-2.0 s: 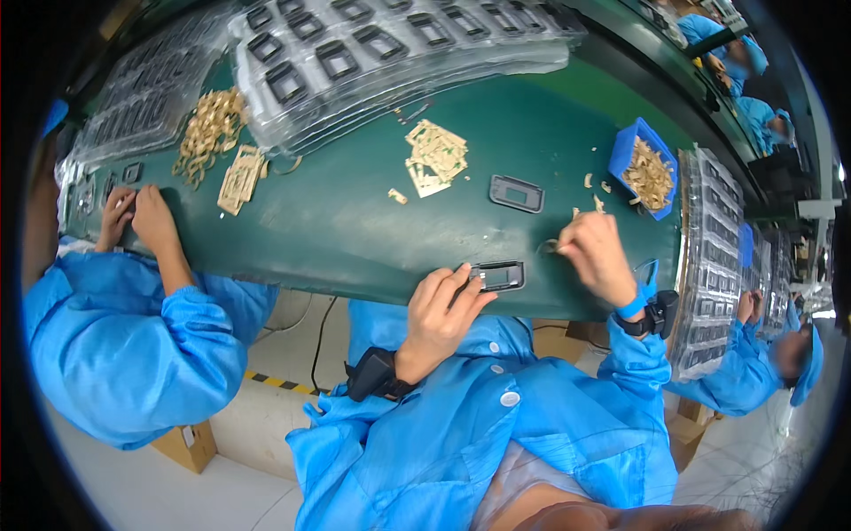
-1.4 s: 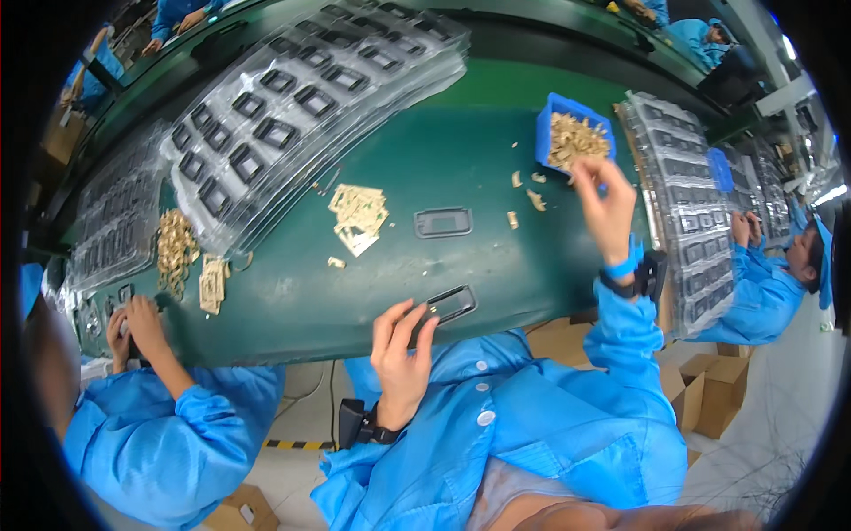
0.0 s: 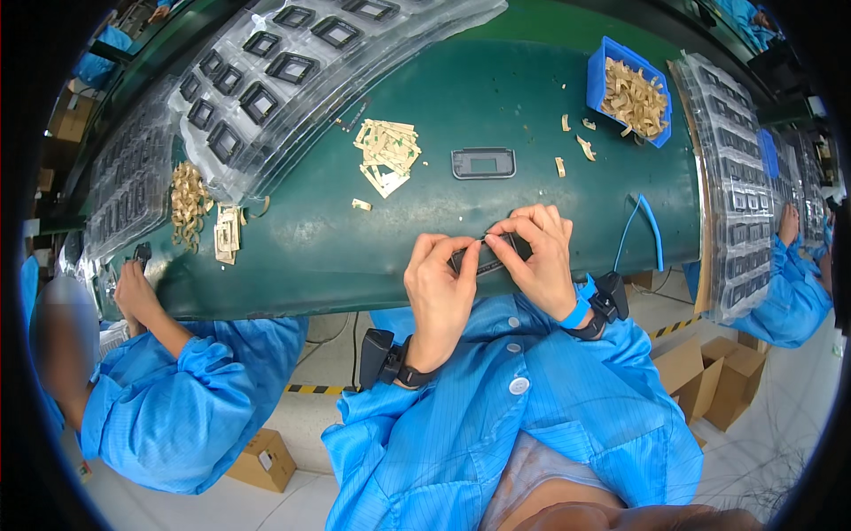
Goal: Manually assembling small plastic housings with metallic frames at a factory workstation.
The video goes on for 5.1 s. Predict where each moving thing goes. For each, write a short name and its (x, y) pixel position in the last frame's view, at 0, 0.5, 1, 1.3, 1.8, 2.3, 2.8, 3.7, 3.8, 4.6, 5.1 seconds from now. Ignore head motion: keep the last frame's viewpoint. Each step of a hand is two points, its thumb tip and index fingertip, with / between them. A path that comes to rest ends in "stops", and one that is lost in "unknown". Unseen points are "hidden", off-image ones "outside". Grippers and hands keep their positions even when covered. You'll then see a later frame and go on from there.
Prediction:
black plastic housing with metallic rim: (484, 255) (485, 255) (485, 258) (484, 255) (491, 255) (506, 237) (499, 214) (494, 205) (496, 211) (497, 211) (495, 188)
left hand: (473, 247)/(468, 242) (466, 248)/(461, 243) (462, 258)/(463, 247) (466, 257)/(462, 249) (484, 264)/(469, 239) (492, 258)/(478, 227) (486, 240)/(473, 211) (488, 234)/(478, 233) (489, 235)/(481, 235) (486, 236)/(470, 232) (486, 214)/(475, 205)
right hand: (491, 241)/(496, 234) (501, 236)/(504, 231) (488, 246)/(503, 234) (490, 240)/(506, 232) (506, 271)/(497, 235) (514, 262)/(509, 233) (509, 229)/(502, 200) (511, 215)/(510, 209) (511, 219)/(511, 215) (509, 222)/(510, 211) (506, 202)/(509, 190)

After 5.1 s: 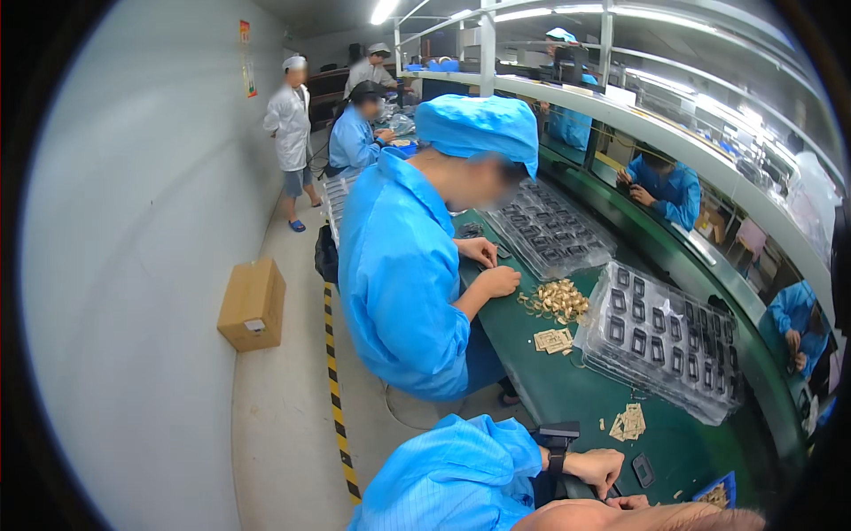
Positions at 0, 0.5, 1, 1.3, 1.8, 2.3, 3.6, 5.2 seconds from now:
black plastic housing with metallic rim: (613, 494) (610, 501) (597, 493) (595, 497) (594, 495) (600, 500) (606, 497) (610, 498)
beige backing paper strip: hidden hidden (590, 495) (590, 501) (590, 499) (596, 504) (632, 522) hidden
right hand: (607, 505)/(613, 503) (609, 505)/(616, 508) (596, 503)/(609, 506) (595, 510)/(606, 504) (594, 503)/(610, 502) (596, 516)/(605, 503) outside/(638, 529) (607, 511)/(618, 501)

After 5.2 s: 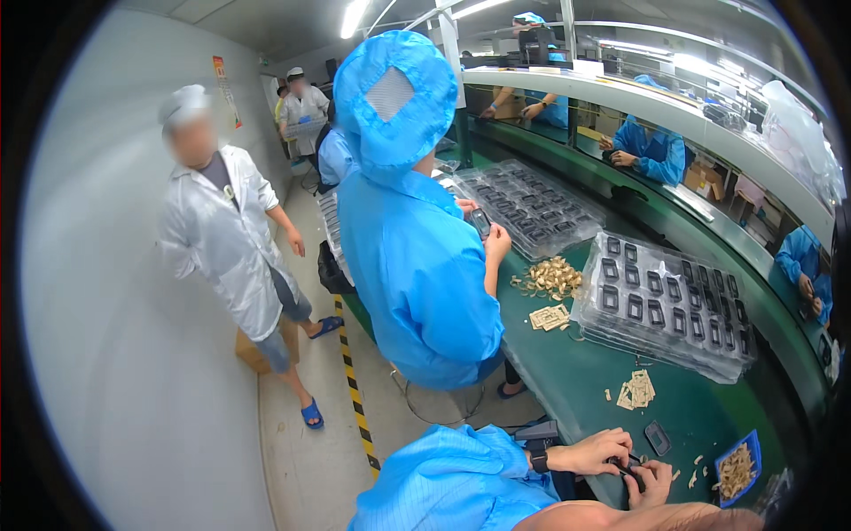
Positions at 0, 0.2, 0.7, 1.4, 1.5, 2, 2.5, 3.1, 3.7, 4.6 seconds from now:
black plastic housing with metallic rim: (629, 470) (627, 470) (610, 459) (614, 464) stops
left hand: (612, 476)/(619, 465) (611, 476)/(617, 466) (597, 472)/(608, 462) (599, 476)/(609, 470) (600, 477)/(609, 471) (602, 476)/(607, 469) (602, 478)/(608, 472) (602, 472)/(606, 465) (597, 468)/(596, 460) (604, 474)/(608, 468)
right hand: (627, 483)/(637, 472) (627, 485)/(634, 474) (610, 479)/(620, 468) (613, 486)/(620, 477) stops

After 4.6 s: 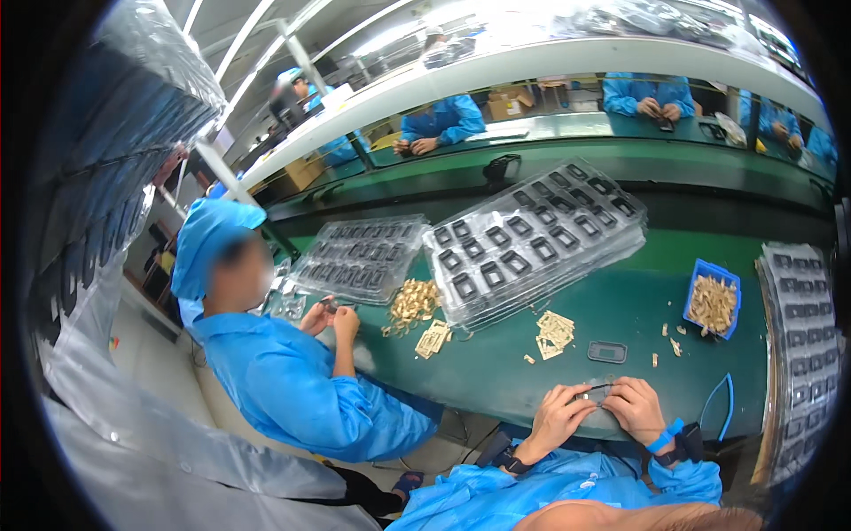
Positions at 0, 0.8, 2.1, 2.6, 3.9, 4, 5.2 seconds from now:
black plastic housing with metallic rim: (594, 394) (597, 394) (595, 393) (595, 394) (598, 392) (598, 392) (577, 392)
left hand: (592, 409)/(590, 403) (590, 406)/(587, 399) (586, 408)/(586, 401) (586, 409)/(584, 405) (597, 405)/(594, 398) (597, 406)/(594, 398) (582, 424)/(579, 413)
right hand: (607, 407)/(611, 401) (607, 406)/(611, 400) (604, 410)/(606, 402) (602, 412)/(606, 403) (610, 403)/(613, 399) (610, 403)/(612, 399) (619, 375)/(621, 368)

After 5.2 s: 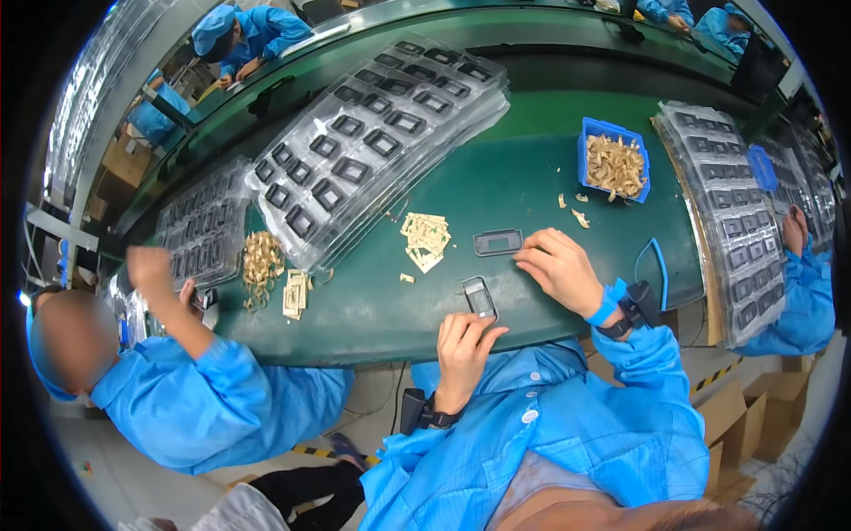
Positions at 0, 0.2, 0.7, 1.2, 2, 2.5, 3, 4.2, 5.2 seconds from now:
black plastic housing with metallic rim: (479, 299) (479, 298) (452, 291) (455, 289) (511, 272) (510, 263) stops
black plastic housing with small window: (499, 243) (497, 242) (513, 247) (520, 254) (495, 221) stops
thin frame with beige backing: hidden hidden hidden hidden hidden hidden (437, 263) (433, 239) (519, 292)
left hand: (499, 330)/(491, 320) (496, 330)/(483, 318) (470, 319)/(441, 290) (468, 320)/(466, 304) (446, 251)/(441, 244) (451, 252)/(445, 252) (449, 275)/(446, 270) (427, 254)/(413, 228) (513, 314)/(510, 305)
right hand: (522, 266)/(522, 257) (508, 265)/(501, 256) (541, 257)/(536, 248) (539, 267)/(532, 261) (519, 288)/(519, 278) (486, 300)/(483, 294) (453, 271)/(438, 276) (448, 235)/(448, 231) (536, 297)/(533, 292)

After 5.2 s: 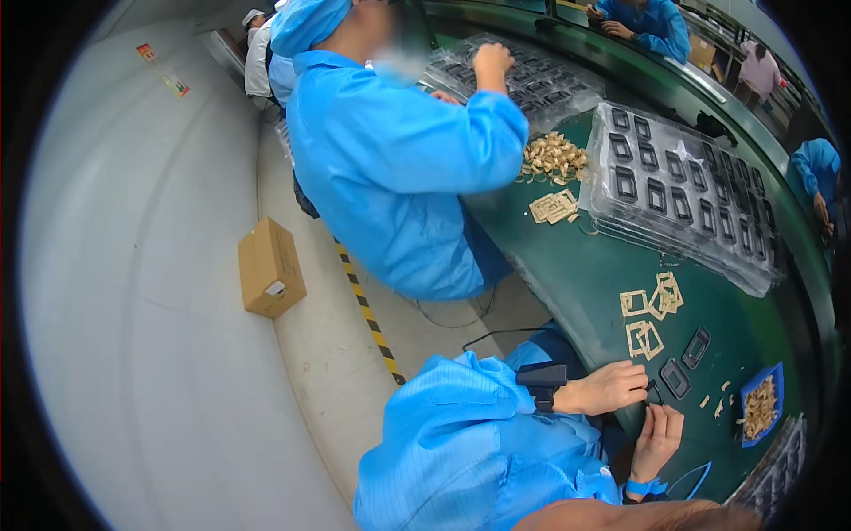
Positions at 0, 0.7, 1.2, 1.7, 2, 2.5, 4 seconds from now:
thin frame with beige backing: (652, 396) (640, 382) (635, 367) (633, 368) (628, 364) (639, 383) (651, 390)
left hand: (632, 402)/(638, 395) (619, 385)/(624, 381) (620, 365)/(616, 357) (620, 369)/(614, 354) (616, 371)/(622, 356) (618, 384)/(634, 367) (648, 385)/(647, 380)
right hand: (652, 411)/(656, 407) (633, 404)/(640, 403) (629, 386)/(639, 392) (633, 382)/(640, 386) (618, 380)/(637, 382) (640, 401)/(655, 402) (664, 401)/(669, 401)

